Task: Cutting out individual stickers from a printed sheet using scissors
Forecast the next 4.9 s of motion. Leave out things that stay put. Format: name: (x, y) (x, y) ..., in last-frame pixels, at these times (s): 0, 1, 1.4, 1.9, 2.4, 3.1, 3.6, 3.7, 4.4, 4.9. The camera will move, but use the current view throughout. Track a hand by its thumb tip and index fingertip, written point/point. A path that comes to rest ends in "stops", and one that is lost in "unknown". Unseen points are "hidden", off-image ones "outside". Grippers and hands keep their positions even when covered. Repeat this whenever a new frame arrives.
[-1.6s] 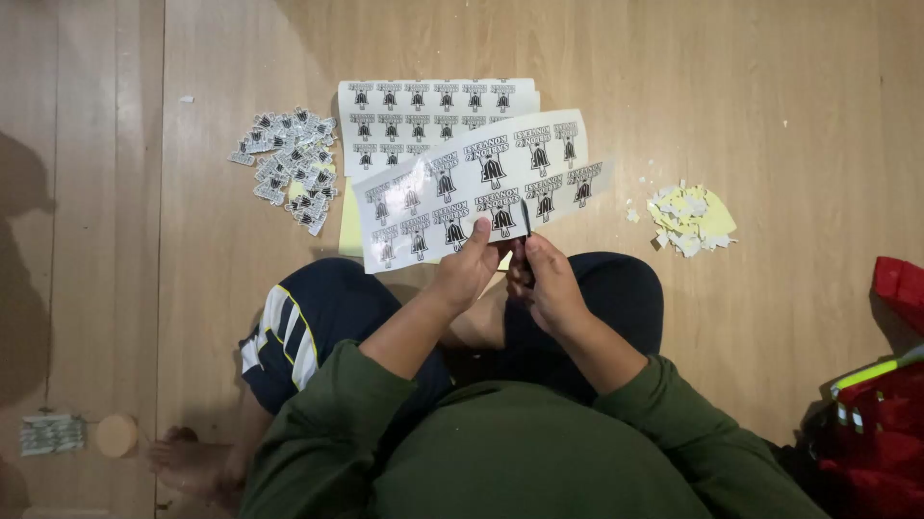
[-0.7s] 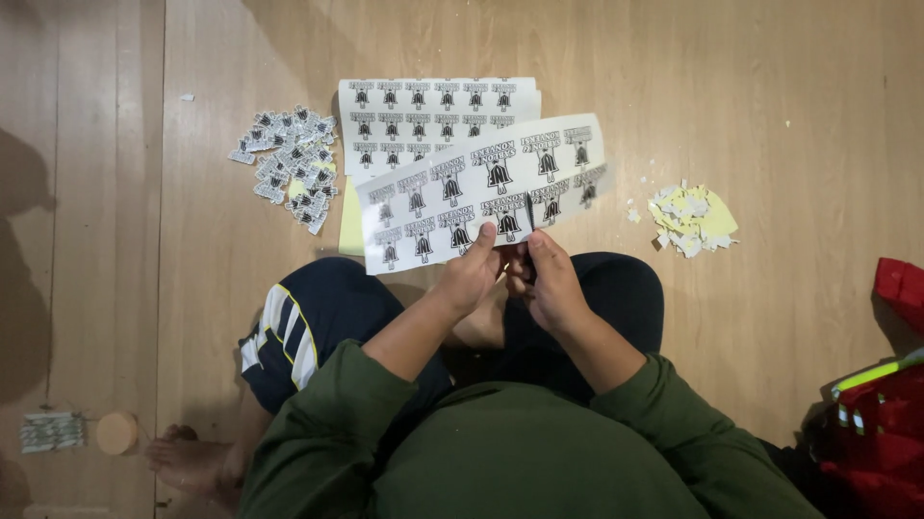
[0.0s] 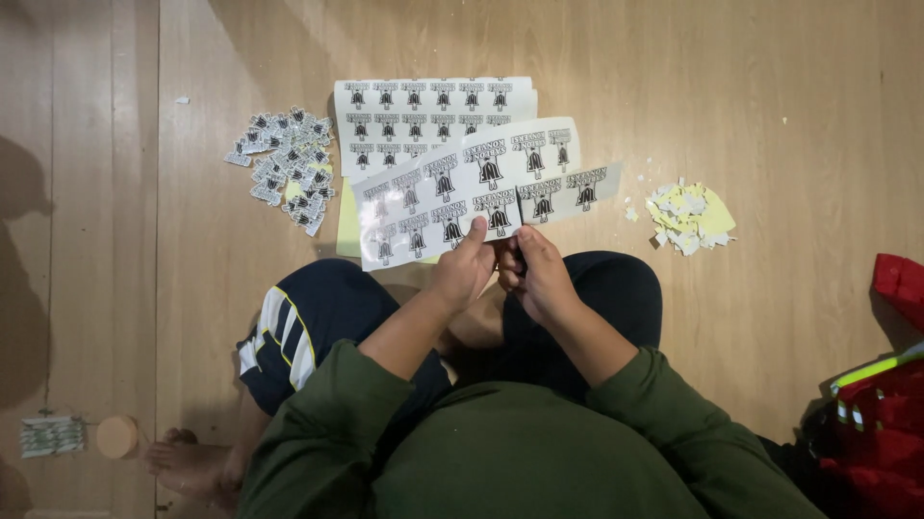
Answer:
black thread snips: (520, 215) (513, 231) (544, 203) (532, 202) (536, 196) (546, 205) (553, 200) (550, 200) (542, 211) (529, 238)
long two-row sticker strip: hidden (409, 199) (430, 196) (423, 188) (421, 196) stops
small two-sticker piece: (569, 193) (468, 190) (488, 208) (492, 211) (485, 211) (483, 209) (475, 190) (472, 187) (463, 215) (464, 217)
left hand: (477, 221)/(503, 268) (429, 199)/(432, 205) (443, 208)/(438, 214) (461, 202)/(466, 204) (470, 214)/(464, 218) (492, 209)/(462, 206) (485, 206)/(469, 228) (477, 208)/(474, 217) (473, 223)/(459, 198) (483, 229)/(472, 219)
right hand: (523, 229)/(514, 244) (515, 222)/(504, 237) (528, 205)/(529, 220) (513, 204)/(523, 223) (525, 200)/(527, 223) (522, 206)/(532, 219) (519, 206)/(527, 216) (514, 210)/(524, 218) (514, 221)/(515, 222) (491, 256)/(497, 251)

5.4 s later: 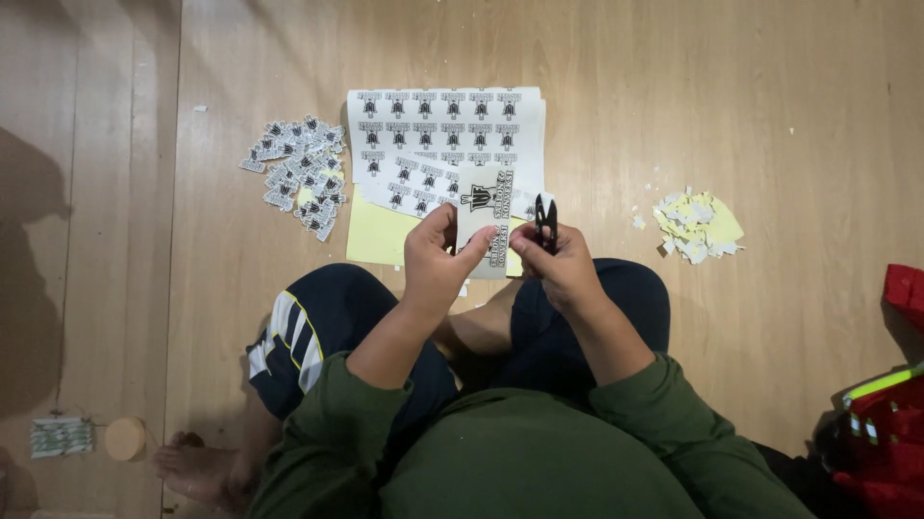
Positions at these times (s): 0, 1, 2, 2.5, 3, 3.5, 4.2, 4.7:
black thread snips: (546, 225) (560, 186) (516, 247) stops
small two-sticker piece: (484, 219) (503, 189) (494, 178) stops
left hand: (494, 231)/(467, 245) (501, 227)/(489, 248) (484, 213)/(489, 212) stops
right hand: (511, 242)/(514, 239) (543, 195)/(536, 211) (521, 257)/(507, 257) (522, 256)/(510, 258) (522, 256)/(508, 260) (524, 254)/(508, 260) (526, 254)/(511, 265) (524, 250)/(514, 267)

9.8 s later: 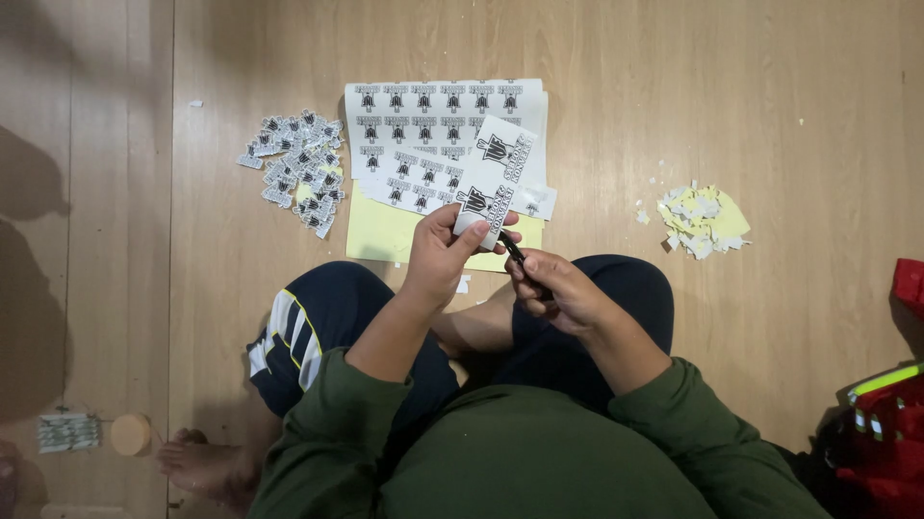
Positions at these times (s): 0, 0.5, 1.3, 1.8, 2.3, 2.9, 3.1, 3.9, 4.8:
black thread snips: (514, 251) (514, 251) (518, 250) (529, 253) (531, 260) (527, 261) (530, 243) (552, 225) (505, 242)
small two-sticker piece: (494, 182) (492, 183) (495, 185) (469, 204) (470, 218) (472, 220) (473, 217) (484, 204) (483, 180)
left hand: (486, 220)/(493, 218) (485, 219)/(491, 219) (490, 220)/(497, 219) (501, 227)/(502, 236) (506, 233)/(498, 240) (507, 232)/(504, 232) (502, 238)/(501, 238) (505, 236)/(492, 236) (474, 204)/(476, 220)
right hand: (528, 257)/(521, 275) (529, 257)/(520, 274) (529, 252)/(519, 269) (536, 249)/(526, 264) (537, 253)/(528, 268) (530, 249)/(517, 258) (538, 243)/(523, 256) (520, 235)/(524, 239) (515, 253)/(499, 251)

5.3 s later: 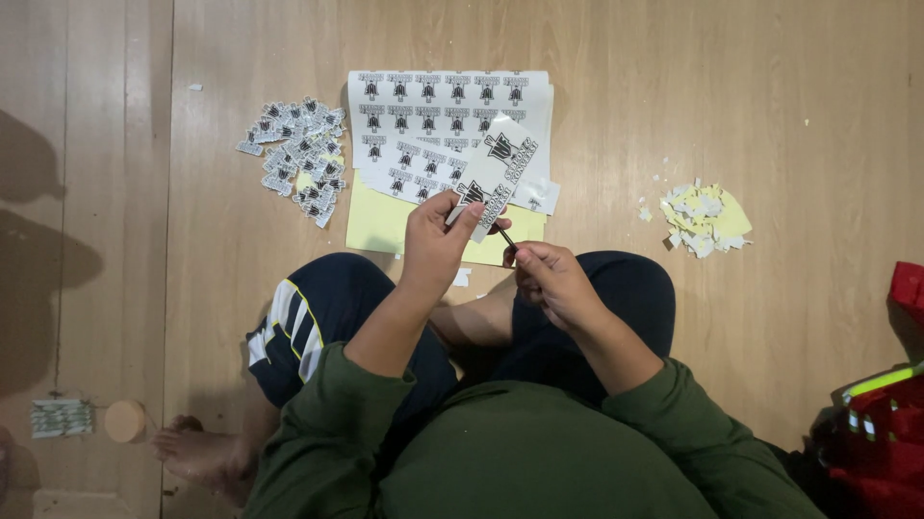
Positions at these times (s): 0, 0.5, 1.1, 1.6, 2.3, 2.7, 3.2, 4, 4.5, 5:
black thread snips: (508, 241) (511, 243) (511, 245) (513, 247) (514, 249) (515, 252) (515, 248) (527, 249) (535, 243) (534, 244)
small two-sticker piece: (492, 177) (494, 179) (495, 182) (497, 183) (498, 187) (497, 186) (498, 186) (490, 201) stops
left hand: (477, 205)/(475, 223) (472, 208)/(472, 222) (486, 201)/(485, 215) (483, 202)/(486, 214) (482, 204)/(485, 216) (479, 205)/(484, 217) (486, 207)/(487, 218) (506, 240)/(503, 236) (518, 233)/(510, 239) (513, 235)/(505, 239)
right hand: (516, 250)/(497, 249) (518, 247)/(502, 259) (521, 249)/(506, 264) (523, 249)/(508, 265) (522, 255)/(509, 265) (523, 256)/(508, 267) (526, 251)/(509, 266) (539, 244)/(522, 266) (547, 243)/(524, 262) (546, 247)/(525, 264)

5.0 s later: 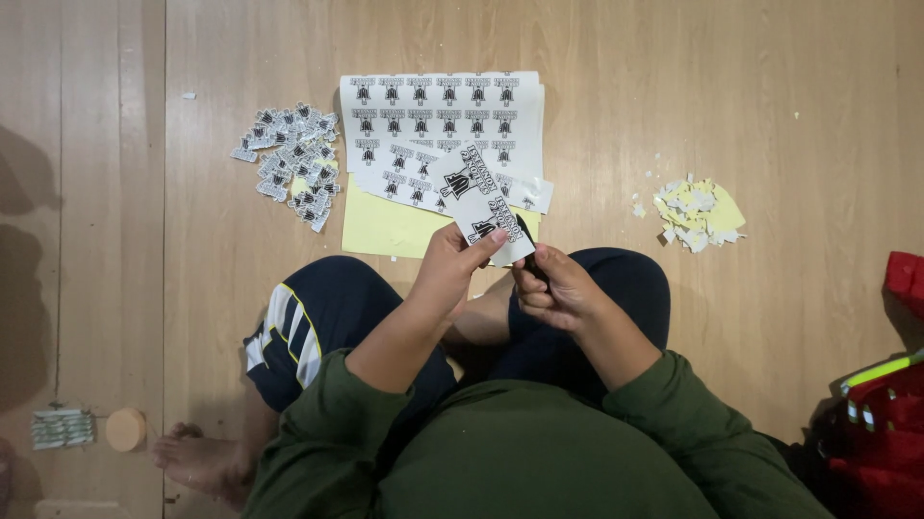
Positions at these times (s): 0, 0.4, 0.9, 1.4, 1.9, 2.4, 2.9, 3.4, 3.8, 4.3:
black thread snips: (528, 242) (529, 245) (527, 253) (524, 254) (524, 255) (527, 237) (543, 222) (518, 210) (496, 236) (509, 227)
small two-sticker piece: (479, 203) (477, 205) (475, 202) (475, 218) (474, 220) (476, 215) (498, 190) (498, 172) stops
left hand: (507, 234)/(499, 238) (511, 235)/(501, 242) (516, 231)/(510, 236) (513, 242)/(507, 245) (517, 244)/(514, 240) (511, 246)/(505, 242) (502, 227)/(486, 241) (494, 213)/(483, 224) (490, 206)/(479, 215) (489, 200)/(477, 210)
right hand: (540, 245)/(520, 262) (543, 250)/(521, 267) (537, 252)/(518, 265) (528, 254)/(516, 256) (525, 259)/(510, 250) (532, 253)/(514, 243) (517, 236)/(519, 237) (511, 216)/(502, 227) (507, 243)/(494, 256) (515, 238)/(502, 247)

